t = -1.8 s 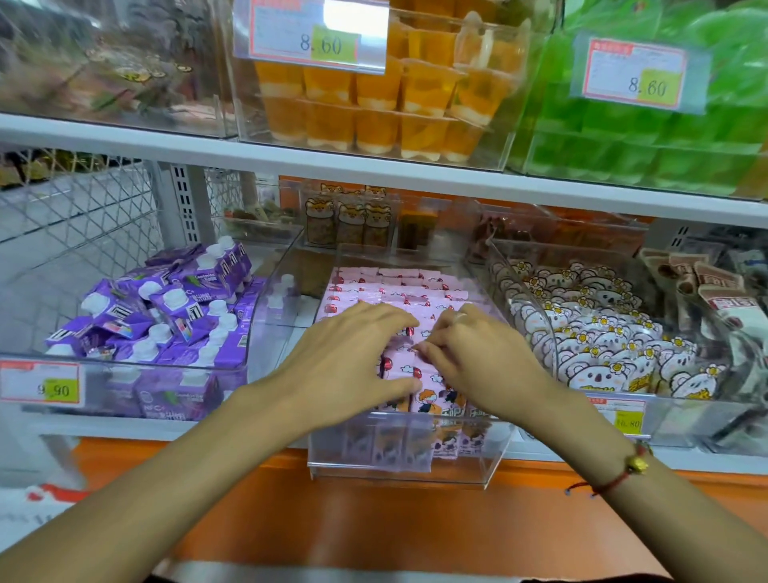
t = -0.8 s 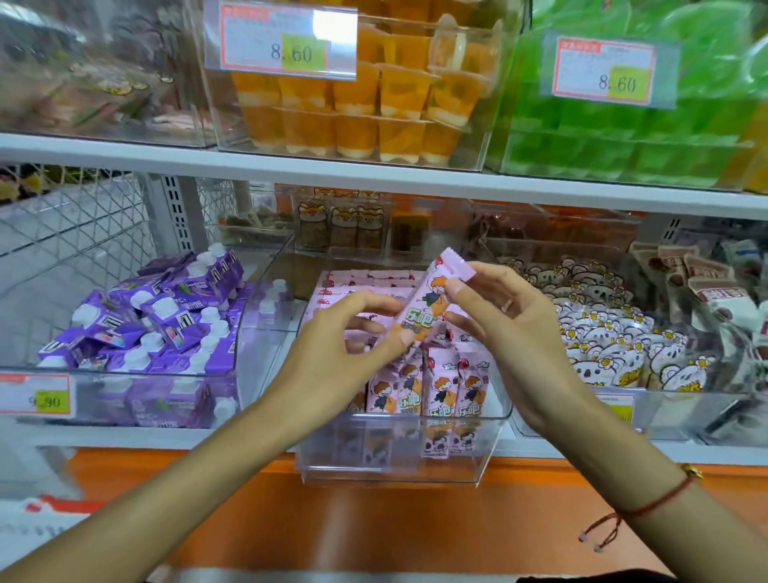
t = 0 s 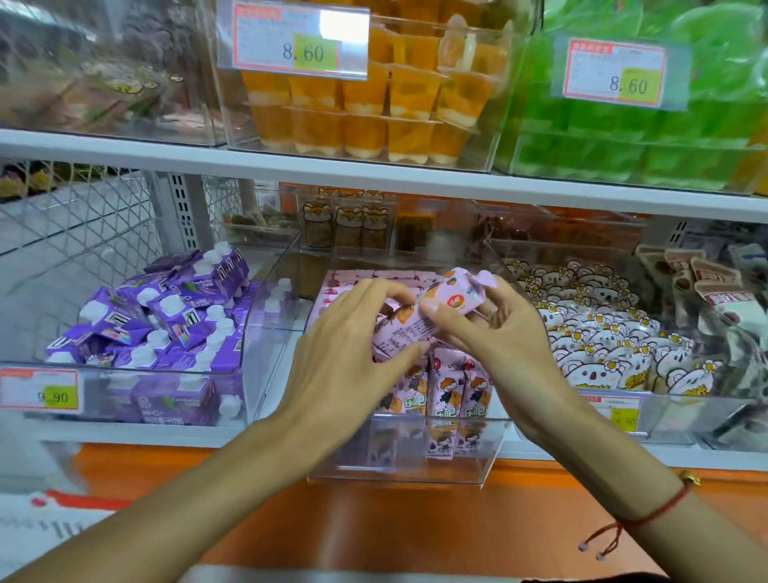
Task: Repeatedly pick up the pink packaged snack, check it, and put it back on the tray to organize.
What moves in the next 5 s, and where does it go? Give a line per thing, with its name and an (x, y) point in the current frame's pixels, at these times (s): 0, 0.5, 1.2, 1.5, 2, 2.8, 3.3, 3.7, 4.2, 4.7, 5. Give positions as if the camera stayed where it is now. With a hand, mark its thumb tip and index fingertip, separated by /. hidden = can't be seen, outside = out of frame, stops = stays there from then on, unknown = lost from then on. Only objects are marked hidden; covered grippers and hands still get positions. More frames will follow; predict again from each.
pink wrapped snack bar: (430, 313) (423, 314) (408, 304) (396, 294) (411, 327) hidden hidden hidden hidden hidden hidden
pink wrapped snack bar: hidden hidden hidden hidden hidden hidden hidden (421, 249) (404, 300) (430, 305) (430, 303)
left hand: (430, 344)/(420, 297) (421, 315)/(430, 309) (411, 307)/(408, 279) (399, 299)/(402, 292) (421, 324)/(409, 286) (421, 283)/(422, 285) (424, 273)/(424, 270) (407, 219)/(403, 221) (370, 262)/(379, 261) (450, 345)/(421, 298) (421, 324)/(427, 294)
right hand: (429, 308)/(440, 289) (433, 308)/(432, 284) (426, 300)/(432, 286) (431, 296)/(414, 304) (472, 340)/(468, 310) (450, 388)/(447, 384) (440, 382)/(438, 377) (441, 376)/(431, 371) (392, 320)/(390, 290) (418, 303)/(415, 303) (432, 299)/(426, 278)

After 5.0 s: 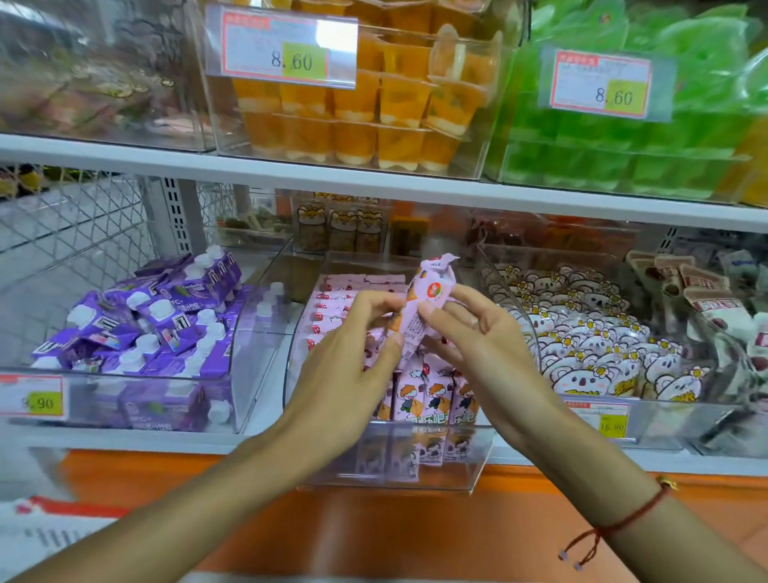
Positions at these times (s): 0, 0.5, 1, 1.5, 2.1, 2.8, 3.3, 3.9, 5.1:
pink wrapped snack bar: (419, 309) (416, 326) (419, 304) (430, 316) (451, 262) hidden hidden hidden hidden
pink wrapped snack bar: hidden hidden hidden hidden hidden hidden hidden (442, 275) (391, 319)
left hand: (410, 330)/(415, 301) (423, 312)/(431, 335) (410, 336)/(413, 282) (421, 303)/(432, 295) (333, 313)/(318, 265) (314, 333)/(311, 309) (314, 338)/(311, 305) (348, 306)/(333, 271) (393, 319)/(395, 310)
right hand: (420, 305)/(416, 284) (424, 297)/(423, 288) (421, 326)/(427, 272) (438, 306)/(433, 275) (460, 264)/(473, 240) (423, 279)/(413, 263) (420, 284)/(420, 284) (477, 243)/(471, 242) (399, 305)/(397, 299)

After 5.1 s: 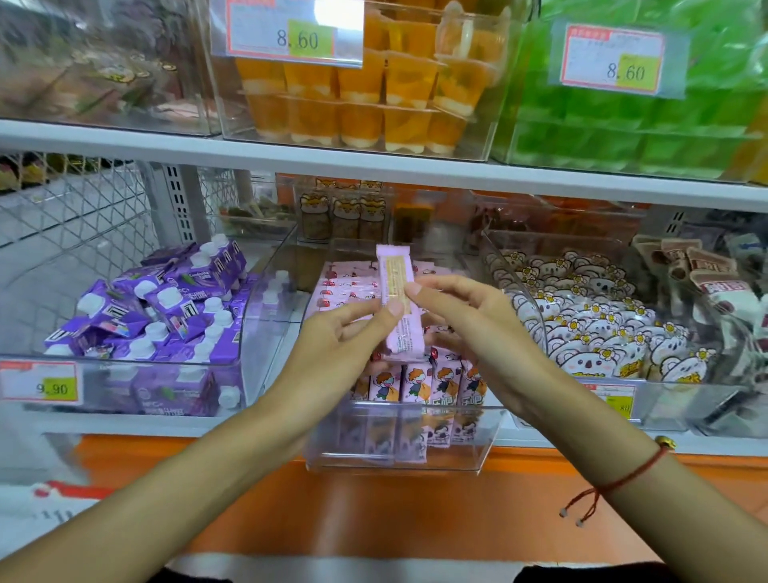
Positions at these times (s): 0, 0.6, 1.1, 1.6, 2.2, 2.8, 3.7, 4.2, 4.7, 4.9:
pink wrapped snack bar: (400, 303) (404, 299) (373, 295) (370, 249) (422, 262) (423, 264) hidden hidden hidden hidden
pink wrapped snack bar: hidden hidden hidden hidden hidden hidden (422, 262) (398, 298) (415, 302) (407, 295)
left hand: (402, 302)/(403, 294) (393, 325)/(403, 281) (382, 294)/(338, 231) (356, 269)/(351, 230) (423, 265)/(424, 236) (429, 270)/(422, 254) (426, 235)/(423, 239) (378, 260)/(382, 257) (435, 341)/(418, 294) (418, 309)/(403, 280)
right hand: (407, 288)/(404, 283) (399, 333)/(407, 281) (410, 295)/(400, 276) (447, 294)/(448, 266) (428, 382)/(416, 349) (436, 384)/(413, 353) (425, 355)/(416, 345) (400, 321)/(405, 279) (406, 296)/(410, 289) (425, 286)/(408, 277)

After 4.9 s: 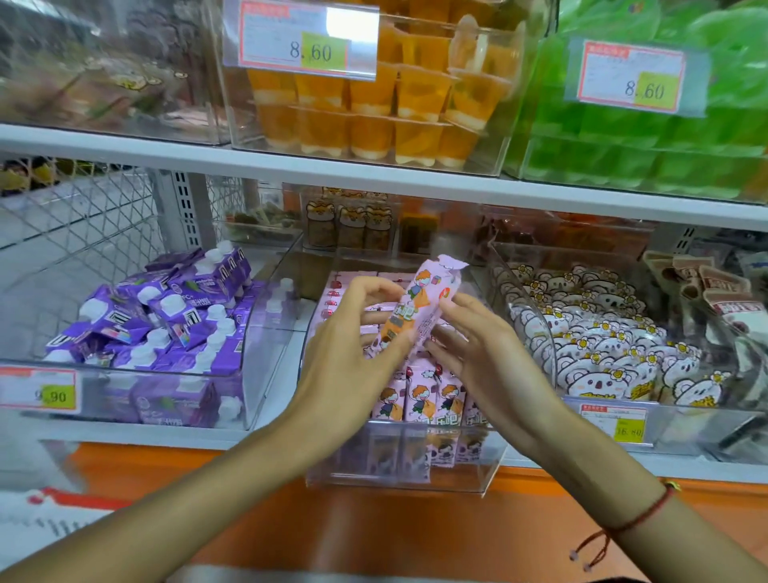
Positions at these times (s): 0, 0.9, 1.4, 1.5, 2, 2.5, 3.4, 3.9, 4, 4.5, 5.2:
pink wrapped snack bar: (415, 311) (434, 333) (423, 323) (423, 315) (412, 302) (383, 267) (445, 271) hidden hidden hidden hidden
pink wrapped snack bar: hidden hidden hidden hidden hidden hidden hidden hidden hidden (427, 263) (418, 336)
left hand: (426, 326)/(412, 296) (431, 318)/(442, 330) (403, 344)/(413, 295) (409, 340)/(414, 297) (418, 322)/(395, 255) (381, 280)/(366, 249) (453, 279)/(444, 246) (441, 297)/(435, 291) (447, 306)/(439, 304) (414, 224)/(411, 227) (409, 305)/(399, 277)
right hand: (433, 302)/(416, 292) (441, 302)/(436, 312) (422, 349)/(422, 305) (420, 347)/(425, 288) (439, 320)/(450, 286) (416, 357)/(415, 317) (495, 354)/(491, 320) (495, 354)/(497, 331) (501, 351)/(500, 332) (512, 344)/(529, 365) (412, 317)/(397, 315)

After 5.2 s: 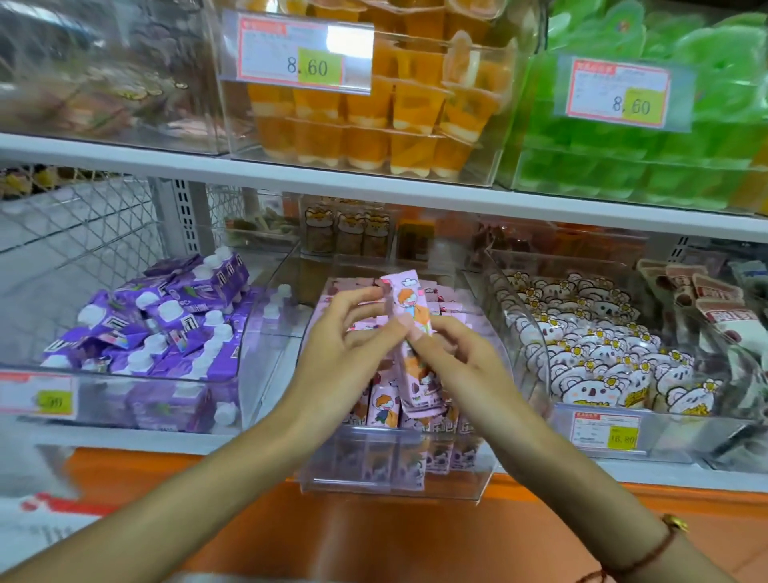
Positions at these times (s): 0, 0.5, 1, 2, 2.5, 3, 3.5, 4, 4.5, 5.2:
pink wrapped snack bar: (412, 344) (406, 306) (425, 314) (411, 332) (436, 334) (461, 331) (470, 279) (441, 298) hidden hidden
left hand: (403, 313)/(393, 285) (404, 307)/(392, 292) (429, 329)/(423, 292) (403, 306)/(417, 324) (420, 322)/(447, 308) (449, 353)/(458, 316) (446, 393)/(457, 359) (443, 364)/(443, 346) (409, 313)/(422, 300) (426, 261)/(428, 255)
right hand: (406, 325)/(392, 322) (398, 347)/(408, 310) (405, 356)/(418, 294) (437, 332)/(416, 323) (461, 305)/(450, 272) (480, 314)/(477, 269) (477, 277)/(492, 258) (435, 300)/(440, 281) (434, 353)/(429, 353) (429, 376)/(417, 355)

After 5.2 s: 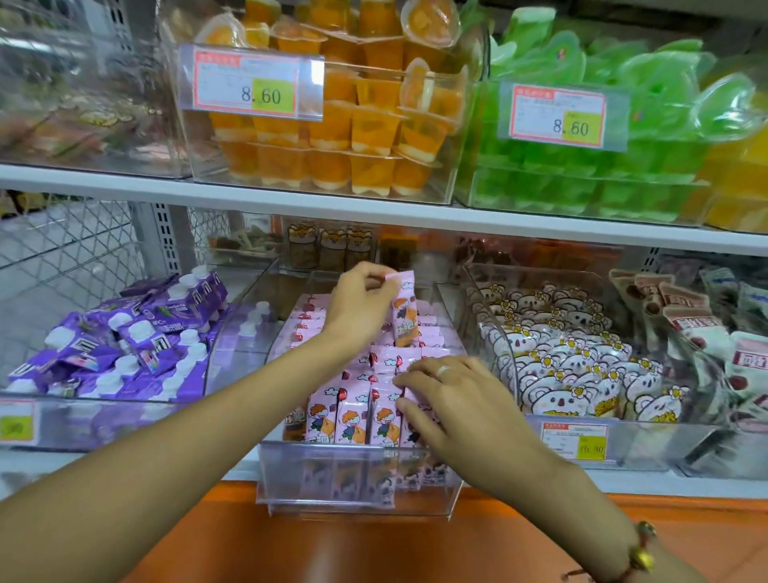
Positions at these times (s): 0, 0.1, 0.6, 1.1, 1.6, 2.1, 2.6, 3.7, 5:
pink wrapped snack bar: (403, 309) (395, 300) (349, 342) (389, 326) (386, 339) (381, 348) (395, 331) (351, 287) hidden
left hand: (394, 276)/(397, 270) (375, 268)/(378, 264) (323, 290)/(327, 287) (384, 361)/(376, 323) (393, 365)/(382, 318) (374, 331)/(389, 341) (377, 357)/(389, 311) (345, 290)/(345, 272) (409, 332)/(405, 339)
right hand: (393, 391)/(385, 369) (390, 391)/(384, 367) (364, 329)/(352, 317) (383, 335)/(385, 329) (390, 339)/(387, 324) (389, 341)/(383, 329) (383, 364)/(387, 319) (433, 341)/(438, 298) (451, 368)/(455, 342)

